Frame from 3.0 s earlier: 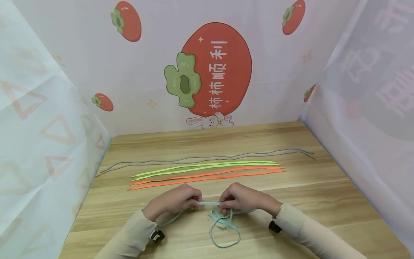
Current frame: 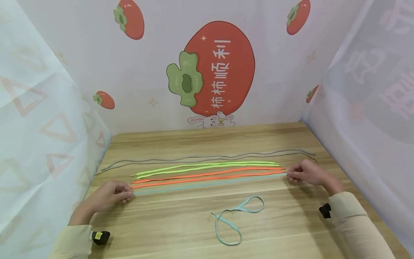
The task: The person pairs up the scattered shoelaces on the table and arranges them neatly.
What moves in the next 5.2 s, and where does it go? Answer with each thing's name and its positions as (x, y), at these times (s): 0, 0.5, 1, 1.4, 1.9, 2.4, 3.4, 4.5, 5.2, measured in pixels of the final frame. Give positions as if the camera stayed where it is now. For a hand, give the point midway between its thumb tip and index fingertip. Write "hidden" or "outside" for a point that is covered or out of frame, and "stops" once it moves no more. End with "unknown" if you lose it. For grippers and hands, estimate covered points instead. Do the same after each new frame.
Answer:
light blue shoelace: (232, 211) (232, 211) (232, 211) (232, 211) (232, 211) (232, 211) (217, 213) (210, 201) (208, 202)
left hand: (128, 196) (128, 194) (127, 194) (129, 196) (134, 191) (176, 202) (217, 213) (206, 205) (195, 206)
right hand: (286, 177) (285, 180) (285, 180) (286, 180) (280, 178) (245, 192) (221, 207) (227, 203) (236, 202)

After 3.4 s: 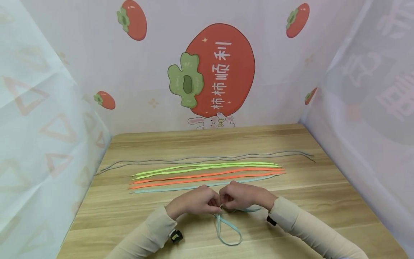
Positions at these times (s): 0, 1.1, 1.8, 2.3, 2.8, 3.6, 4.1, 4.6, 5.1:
light blue shoelace: (222, 210) (213, 203) (207, 204) (203, 203) (201, 202) (199, 202) (197, 201) (203, 200) (208, 195)
left hand: (218, 212) (207, 205) (196, 206) (190, 207) (185, 207) (178, 207) (176, 206) (170, 206) (152, 206)
right hand: (221, 207) (227, 203) (236, 202) (242, 199) (249, 197) (260, 195) (268, 193) (275, 190) (284, 187)

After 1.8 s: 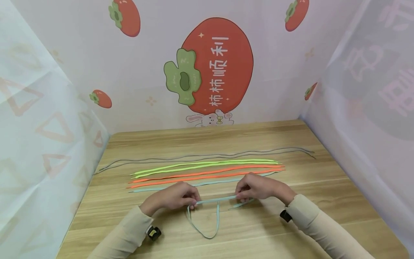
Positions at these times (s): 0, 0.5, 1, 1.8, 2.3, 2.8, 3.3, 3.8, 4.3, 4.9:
light blue shoelace: (206, 202) (202, 202) (200, 201) (198, 200) (196, 200) (201, 198) (207, 194) (209, 192) stops
left hand: (194, 205) (188, 206) (184, 206) (176, 206) (174, 206) (168, 206) (150, 205) (130, 205) (124, 203) (124, 201)
right hand: (235, 201) (241, 198) (248, 195) (259, 193) (267, 191) (274, 188) (283, 185) (287, 183) stops

